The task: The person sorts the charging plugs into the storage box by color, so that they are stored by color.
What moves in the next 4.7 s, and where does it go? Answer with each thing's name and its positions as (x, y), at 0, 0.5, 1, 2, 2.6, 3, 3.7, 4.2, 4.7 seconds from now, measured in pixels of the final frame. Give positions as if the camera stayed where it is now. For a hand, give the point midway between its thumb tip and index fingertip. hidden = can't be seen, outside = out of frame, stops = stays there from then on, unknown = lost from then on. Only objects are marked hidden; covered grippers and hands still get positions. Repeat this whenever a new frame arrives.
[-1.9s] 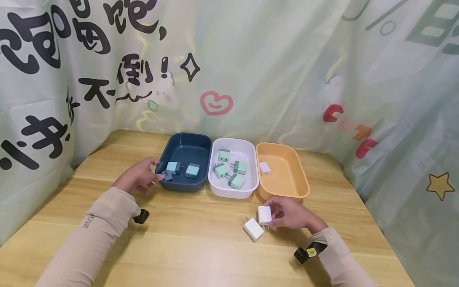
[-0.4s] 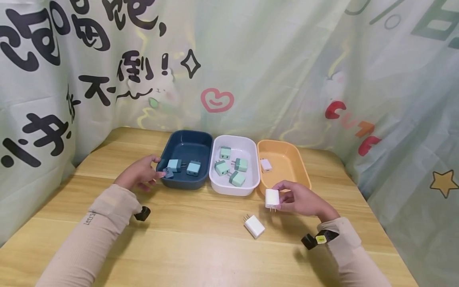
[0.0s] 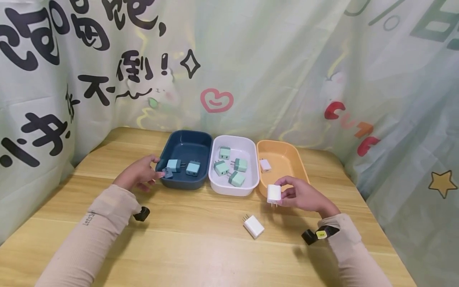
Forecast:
white charging plug: (274, 193) (277, 186) (278, 179) (277, 164) (277, 160) (278, 158) (277, 155) (278, 155) (275, 159)
right hand: (281, 197) (284, 189) (283, 182) (283, 169) (283, 164) (283, 161) (282, 158) (284, 158) (288, 155)

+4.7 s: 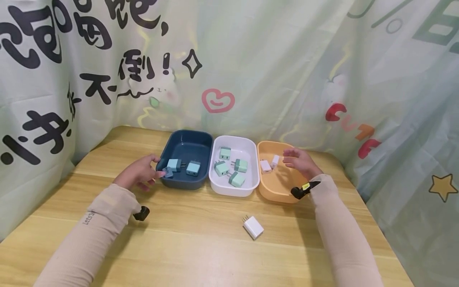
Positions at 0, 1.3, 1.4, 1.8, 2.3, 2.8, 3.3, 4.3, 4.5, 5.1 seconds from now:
white charging plug: (253, 227) (253, 227) (253, 227) (253, 227) (253, 227) (253, 227) (254, 228) (260, 215) (262, 212) (265, 204)
right hand: (289, 156) (288, 172) (287, 176) (277, 204) (269, 219) (260, 228) (259, 230) (266, 218) (268, 215) (272, 207)

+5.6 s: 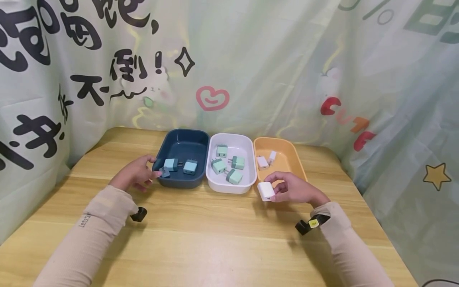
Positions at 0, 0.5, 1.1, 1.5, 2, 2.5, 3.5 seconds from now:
white charging plug: (266, 191) (265, 182) (268, 175) (269, 172) (270, 168) stops
right hand: (272, 193) (270, 185) (274, 178) (275, 174) (276, 171) stops

